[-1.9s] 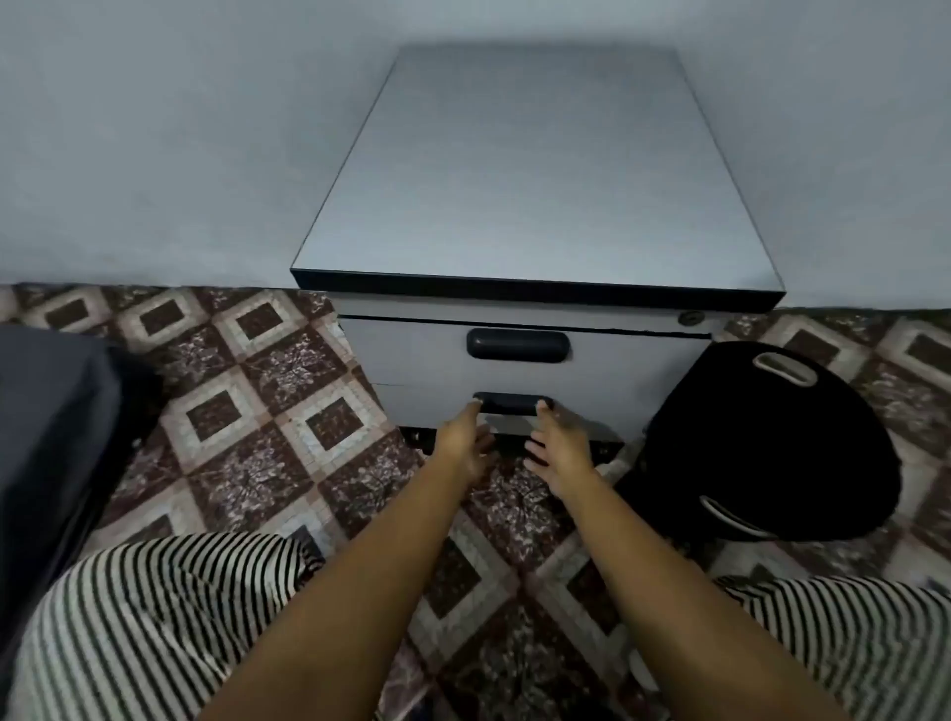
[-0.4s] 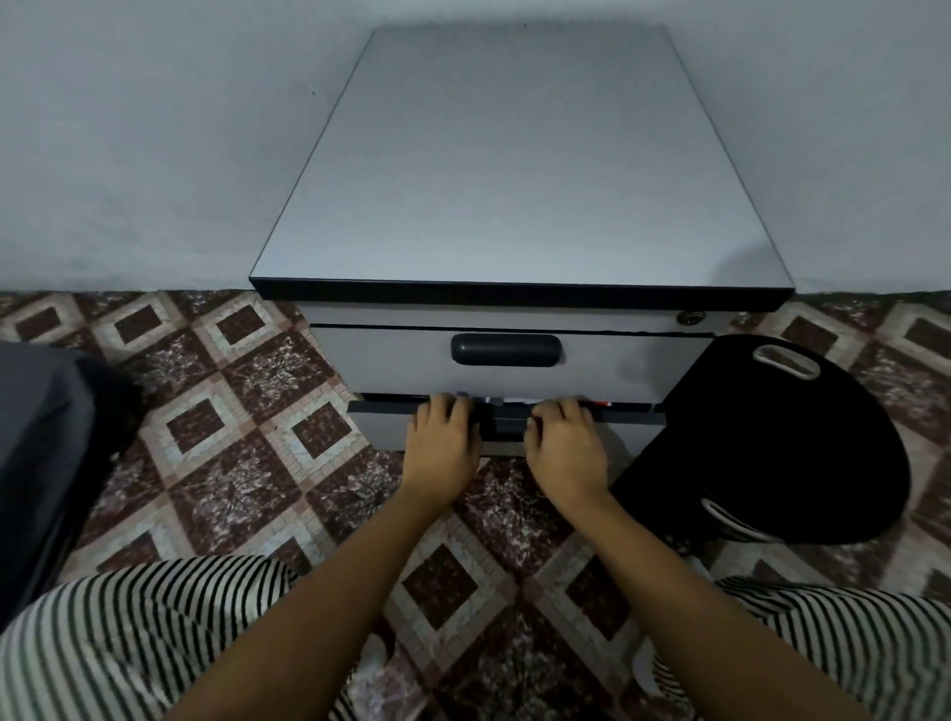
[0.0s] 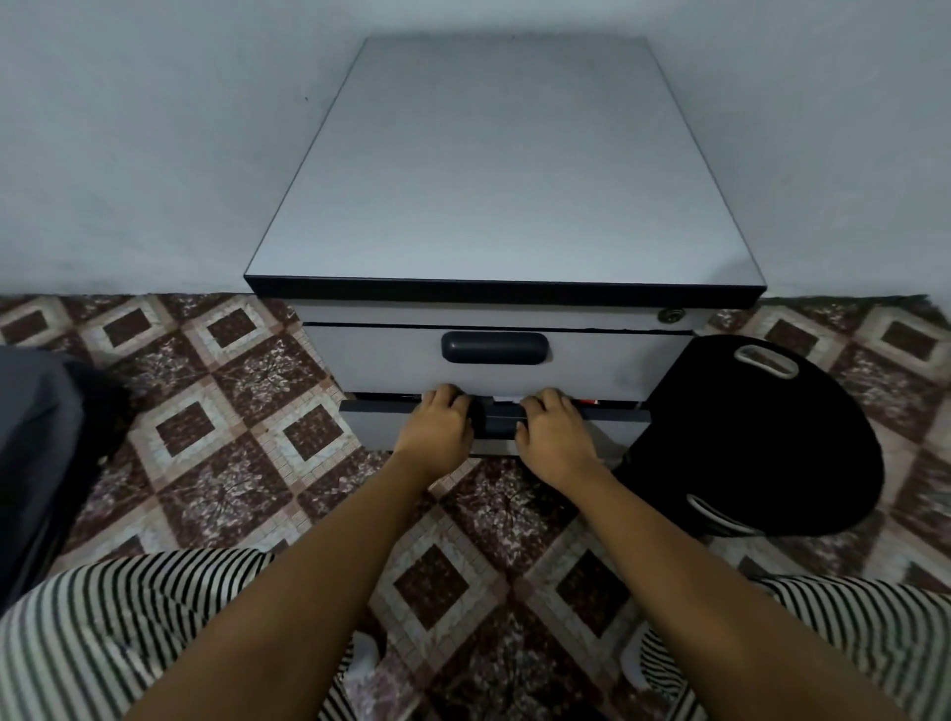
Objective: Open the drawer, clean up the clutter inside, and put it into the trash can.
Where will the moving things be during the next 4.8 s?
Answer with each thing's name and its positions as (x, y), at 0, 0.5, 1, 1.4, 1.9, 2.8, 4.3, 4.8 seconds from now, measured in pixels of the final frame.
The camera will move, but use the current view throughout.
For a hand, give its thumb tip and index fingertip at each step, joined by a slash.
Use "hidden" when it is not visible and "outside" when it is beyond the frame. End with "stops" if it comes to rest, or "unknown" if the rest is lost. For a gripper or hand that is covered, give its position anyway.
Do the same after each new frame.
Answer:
grey cabinet drawer with black handle: (496, 424) (494, 466) (490, 530) (489, 558) (488, 566) (493, 551) stops
bunch of white packaging cards: hidden (417, 437) (417, 437) (417, 437) (417, 437) (424, 503) (435, 488) (492, 487)
red DIY stationery packet with stapler card: hidden (581, 483) (581, 483) (581, 483) (581, 483) (560, 531) (588, 490) (640, 489)
left hand: (469, 418)/(466, 394) (469, 464)/(452, 458) (461, 555)/(437, 565) (463, 599)/(437, 607) (463, 609)/(425, 636) (431, 509)/(372, 489) (428, 490)/(422, 469) (482, 487)/(484, 472)
right hand: (521, 419)/(526, 397) (521, 471)/(526, 458) (519, 557)/(529, 560) (511, 605)/(528, 621) (510, 617)/(539, 655) (568, 520)/(610, 493) (587, 504)/(588, 495) (632, 502)/(632, 496)

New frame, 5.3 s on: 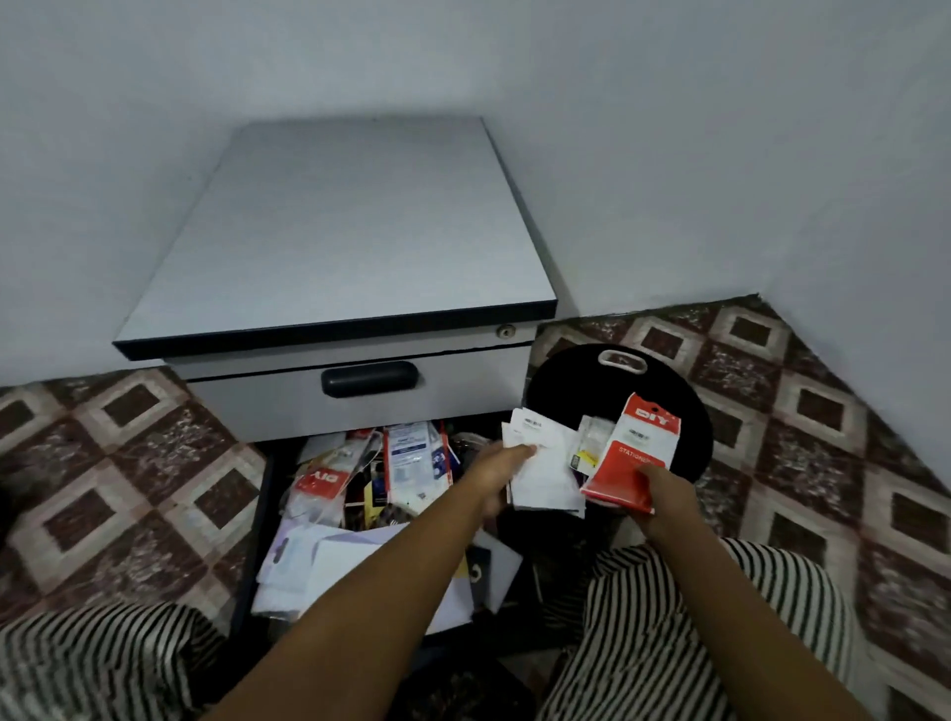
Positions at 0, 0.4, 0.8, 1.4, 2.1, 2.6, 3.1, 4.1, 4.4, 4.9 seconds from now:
bunch of white packaging cards: (542, 462) (570, 440) hidden hidden hidden hidden hidden hidden hidden hidden
red DIY stationery packet with stapler card: (632, 453) (631, 447) (563, 470) (571, 472) (571, 472) (571, 472) (571, 472) hidden hidden hidden
white earring display cards: (342, 572) (342, 572) (342, 572) (367, 601) (354, 601) (360, 548) (394, 517) (582, 456) (590, 465) (590, 465)
lilac card with barcode: (443, 592) (443, 592) (443, 592) (427, 566) (420, 562) (440, 530) (463, 506) (616, 469) (578, 470) hidden
left hand: (536, 453)/(542, 450) (566, 423)/(561, 431) (488, 441)/(498, 441) (382, 560)/(390, 503) (372, 562)/(369, 513) (362, 517)/(365, 513) (375, 503)/(383, 502) (560, 428)/(553, 431) (532, 429)/(539, 429) (374, 484)/(362, 475)
right hand: (633, 471)/(635, 466) (645, 445)/(636, 447) (600, 463)/(596, 464) (450, 541)/(465, 533) (434, 562)/(438, 551) (469, 520)/(466, 516) (493, 487)/(494, 488) (665, 438)/(654, 439) (647, 447)/(645, 449) (470, 467)/(462, 469)

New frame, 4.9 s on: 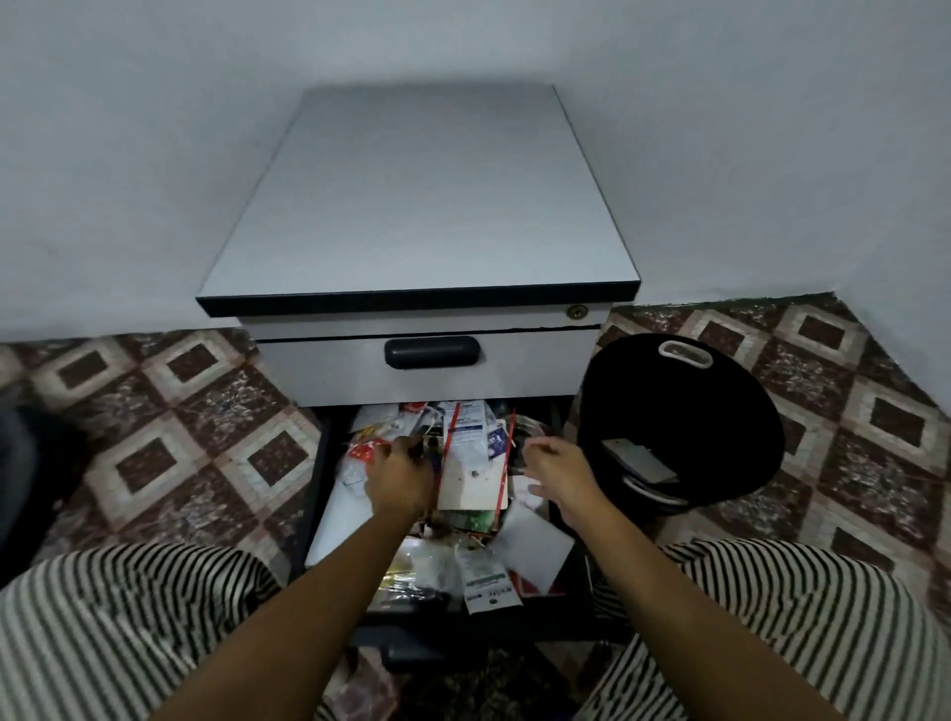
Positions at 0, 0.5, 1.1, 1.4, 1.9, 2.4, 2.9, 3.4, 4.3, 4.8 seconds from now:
clear red-edged packet with white label: (475, 459) (465, 456) (459, 472) (482, 485) (554, 482) (675, 446) (658, 466) hidden hidden hidden
small yellow and blue box: (425, 472) (424, 478) (421, 489) (435, 509) (486, 502) (595, 434) (613, 448) (658, 464) stops
bunch of white paper and green packaging: hidden hidden hidden hidden hidden hidden (493, 557) (493, 557) (457, 522) (457, 520)
left hand: (425, 458)/(412, 449) (414, 478)/(410, 493) (433, 470)/(440, 485) (450, 489)/(453, 492) (491, 494)/(498, 499) (604, 431)/(610, 445) (601, 416)/(601, 422) (437, 455)/(448, 460) (422, 530)/(394, 528) (390, 513)/(396, 526)
right hand: (524, 450)/(517, 452) (463, 471)/(493, 477) (455, 488)/(454, 487) (478, 486)/(475, 491) (548, 485)/(539, 488) (679, 452)/(670, 448) (704, 456)/(695, 460) (553, 446)/(547, 445) (500, 535)/(537, 508) (505, 505)/(523, 518)

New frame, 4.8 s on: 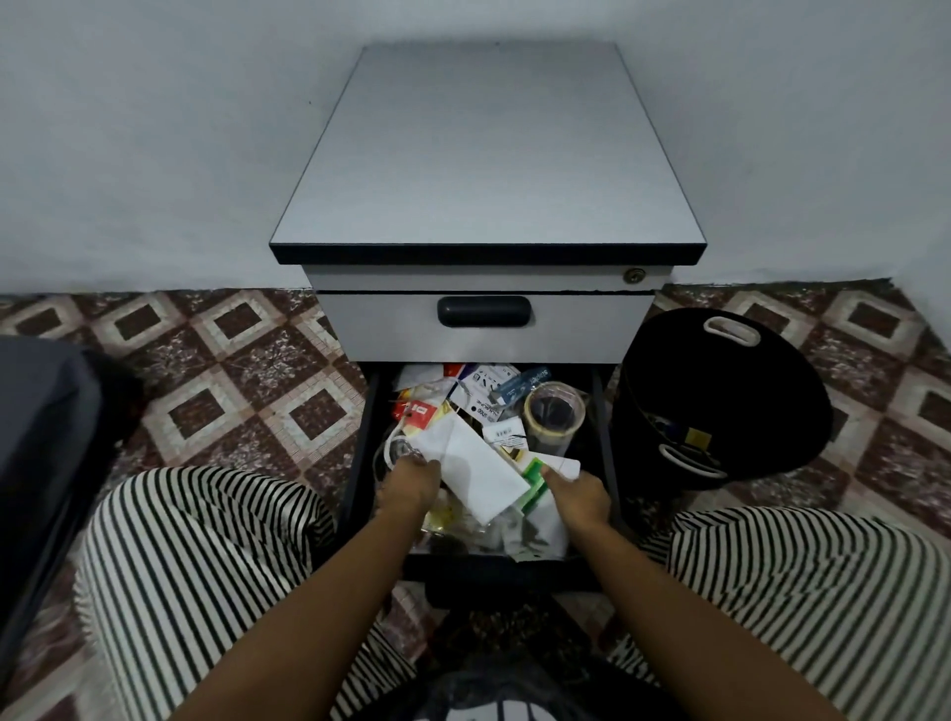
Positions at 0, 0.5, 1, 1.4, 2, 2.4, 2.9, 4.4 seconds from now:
bunch of white paper and green packaging: (498, 476) (502, 468) (507, 465) (524, 452) (555, 432) (552, 433) (569, 433) (552, 443)
clear plastic wrapper: hidden (484, 524) (484, 524) (484, 524) (484, 524) (484, 524) (511, 525) (498, 530)
left hand: (433, 466)/(438, 479) (451, 468)/(409, 475) (462, 469)/(444, 497) (467, 453)/(459, 475) (470, 439)/(479, 463) (479, 436)/(454, 476) (517, 541)/(501, 476) (462, 489)/(458, 482)
right hand: (544, 466)/(559, 480) (536, 480)/(538, 474) (534, 477)/(542, 470) (566, 452)/(563, 442) (587, 458)/(585, 464) (577, 464)/(577, 463) (602, 456)/(601, 463) (584, 478)/(595, 494)

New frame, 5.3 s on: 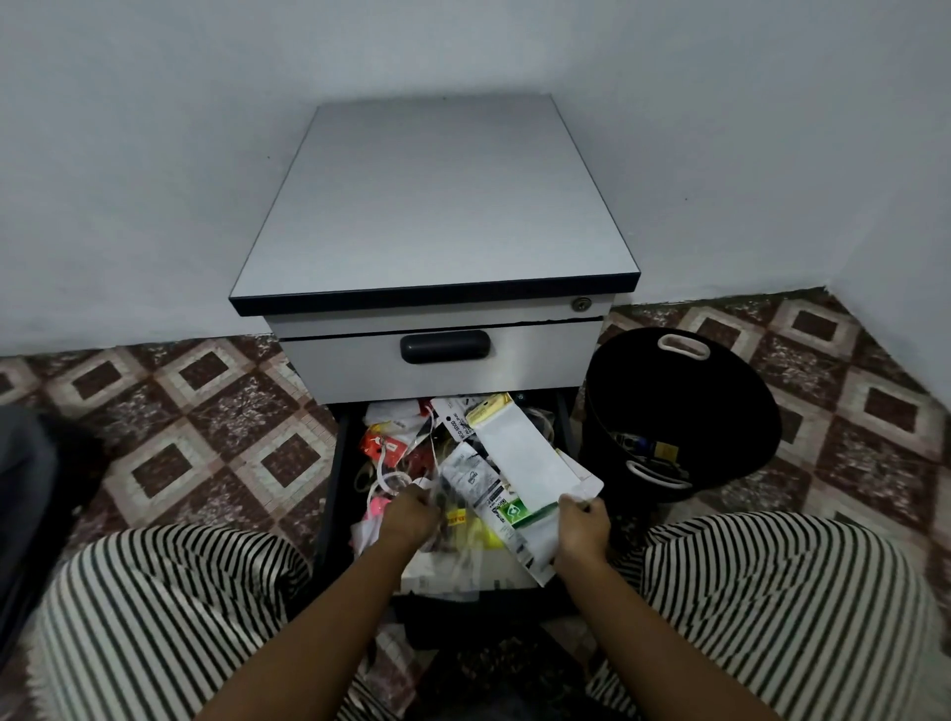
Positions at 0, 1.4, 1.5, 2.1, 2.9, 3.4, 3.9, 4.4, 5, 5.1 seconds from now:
bunch of white paper and green packaging: (529, 470) (669, 430) (650, 427) (650, 427) (650, 427) (650, 427) (650, 427) (650, 427) hidden hidden
clear plastic wrapper: (453, 553) (649, 426) (650, 425) hidden hidden hidden hidden hidden hidden hidden
long white package with QR code: (490, 502) (490, 502) (490, 502) (490, 502) (482, 494) (486, 504) (497, 497) (512, 473) (578, 475) (615, 473)
cream card with white-rimmed plastic packaging: hidden hidden hidden (464, 574) (464, 574) (446, 570) (448, 557) (443, 508) (497, 513) (531, 506)
left hand: (430, 510)/(433, 512) (625, 396)/(614, 405) (610, 400)/(606, 406) (460, 478)/(455, 477) (399, 516)/(390, 520) (442, 541)/(414, 549) (439, 551)/(425, 539) (421, 511)/(425, 508) (467, 495)/(473, 502) (498, 492)/(505, 498)
right hand: (562, 499)/(566, 508) (741, 420)/(711, 427) (737, 418)/(714, 425) (550, 450)/(542, 447) (498, 484)/(500, 494) (501, 501)/(498, 504) (510, 494)/(507, 487) (526, 473)/(525, 470) (593, 471)/(589, 475) (628, 470)/(622, 473)

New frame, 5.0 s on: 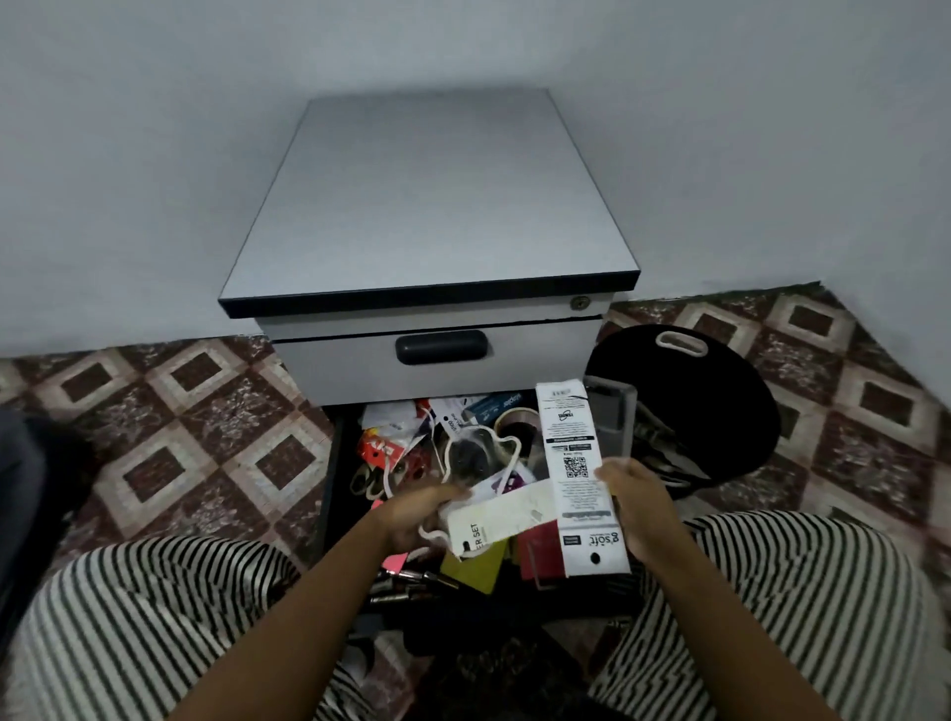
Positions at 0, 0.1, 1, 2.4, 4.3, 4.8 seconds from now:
long white package with QR code: (580, 476) (617, 473) (687, 410) (652, 430) stops
cream card with white-rimmed plastic packaging: (498, 514) (532, 507) (654, 432) (650, 446) stops
red DIY wrapper with clear plastic: (382, 450) (382, 450) (382, 450) (382, 450) (402, 454) (436, 504)
small clear square plastic blister: (553, 564) (553, 564) (553, 564) (542, 562) (457, 443) (474, 475)
left hand: (468, 497)/(473, 504) (499, 493)/(506, 499) (609, 395)/(607, 413) (408, 487)/(407, 490) (411, 453)/(408, 455) (447, 489)/(457, 484)
right hand: (595, 472)/(592, 476) (631, 471)/(625, 474) (722, 433)/(706, 436) (536, 539)/(533, 537) (456, 433)/(448, 431) (466, 465)/(461, 470)

